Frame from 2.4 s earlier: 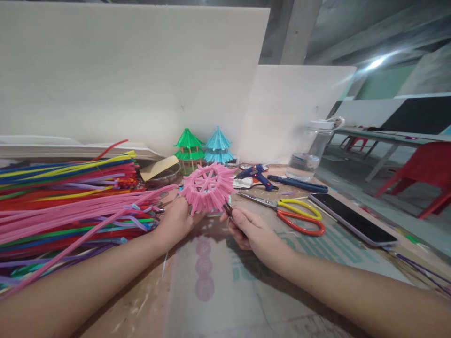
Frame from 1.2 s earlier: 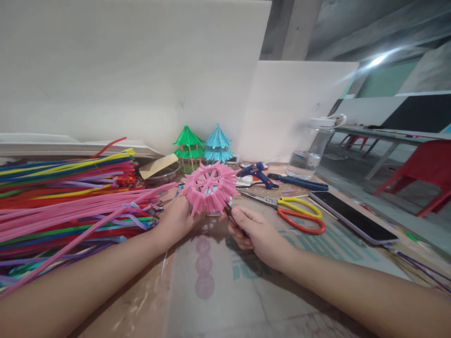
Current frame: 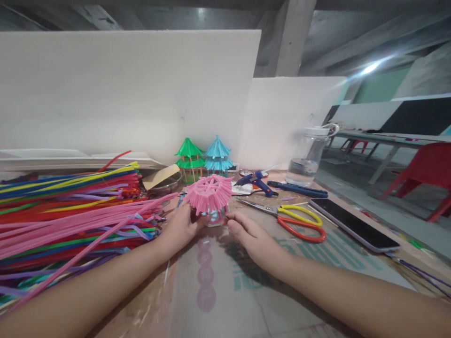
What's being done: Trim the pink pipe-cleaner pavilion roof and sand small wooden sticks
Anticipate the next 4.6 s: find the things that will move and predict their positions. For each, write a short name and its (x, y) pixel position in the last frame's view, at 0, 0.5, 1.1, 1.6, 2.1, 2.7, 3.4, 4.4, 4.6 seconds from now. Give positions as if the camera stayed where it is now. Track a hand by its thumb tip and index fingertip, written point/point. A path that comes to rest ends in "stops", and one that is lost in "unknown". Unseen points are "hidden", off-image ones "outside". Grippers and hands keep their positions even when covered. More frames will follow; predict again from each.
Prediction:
small dark thread snips: (227, 217) (224, 240) (231, 241) (248, 212) (241, 215) (236, 223) (244, 219) (246, 215) (246, 215)
left hand: (209, 214)/(204, 210) (199, 212)/(200, 214) (200, 211)/(200, 217) (205, 214)/(209, 201) (206, 212)/(205, 200) (207, 214)/(207, 200) (214, 216)/(218, 204) (212, 218)/(218, 204) (213, 217)/(221, 204)
right hand: (226, 221)/(221, 227) (215, 248)/(210, 243) (218, 247)/(212, 247) (226, 215)/(226, 219) (223, 215)/(229, 228) (218, 228)/(225, 233) (226, 221)/(224, 220) (227, 216)/(236, 224) (227, 217)/(234, 223)

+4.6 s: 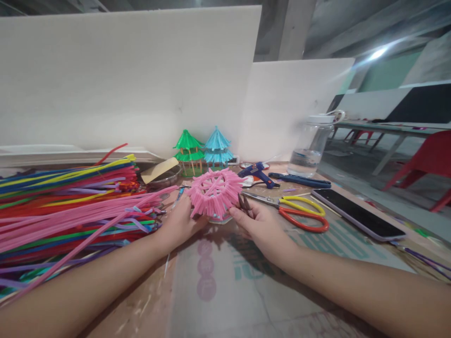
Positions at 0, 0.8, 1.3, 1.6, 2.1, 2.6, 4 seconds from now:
pink pipe-cleaner pavilion: (214, 195) (215, 196) (214, 195) (207, 187) stops
small dark thread snips: (245, 206) (243, 207) (241, 207) (229, 205) (227, 212) stops
left hand: (212, 209)/(220, 196) (209, 212)/(216, 201) (211, 211)/(216, 200) (205, 204)/(205, 194) (206, 206)/(202, 200) (208, 206)/(206, 203) (209, 205)/(207, 202)
right hand: (225, 207)/(233, 214) (223, 212)/(229, 217) (223, 211)/(232, 217) (231, 207)/(229, 221) (227, 210)/(224, 227) (227, 209)/(224, 227) (227, 208)/(227, 223)

